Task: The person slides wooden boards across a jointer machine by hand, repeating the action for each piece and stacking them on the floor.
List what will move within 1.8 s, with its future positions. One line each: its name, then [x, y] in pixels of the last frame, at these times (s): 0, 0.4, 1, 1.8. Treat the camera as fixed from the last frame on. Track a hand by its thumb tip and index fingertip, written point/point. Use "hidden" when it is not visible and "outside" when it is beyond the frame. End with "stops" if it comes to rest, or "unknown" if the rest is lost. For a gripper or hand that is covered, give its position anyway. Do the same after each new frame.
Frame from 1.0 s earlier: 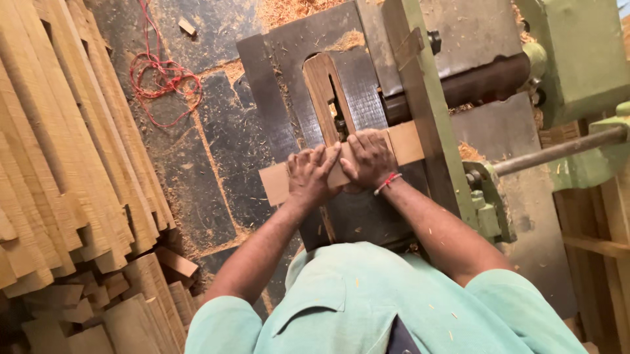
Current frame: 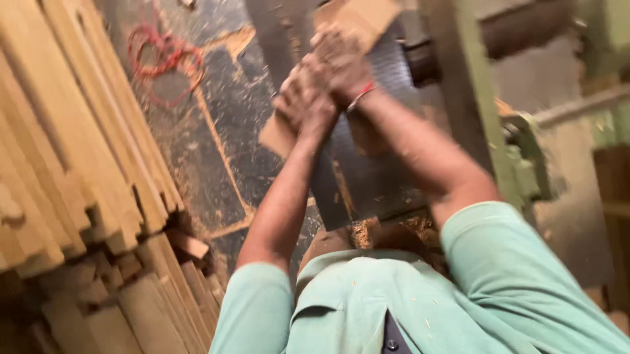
left hand: [323, 85]/[305, 57] [326, 115]/[285, 98] [458, 228]/[466, 211] [473, 259]/[483, 242]
right hand: [316, 64]/[313, 35] [395, 263]/[389, 247] outside outside

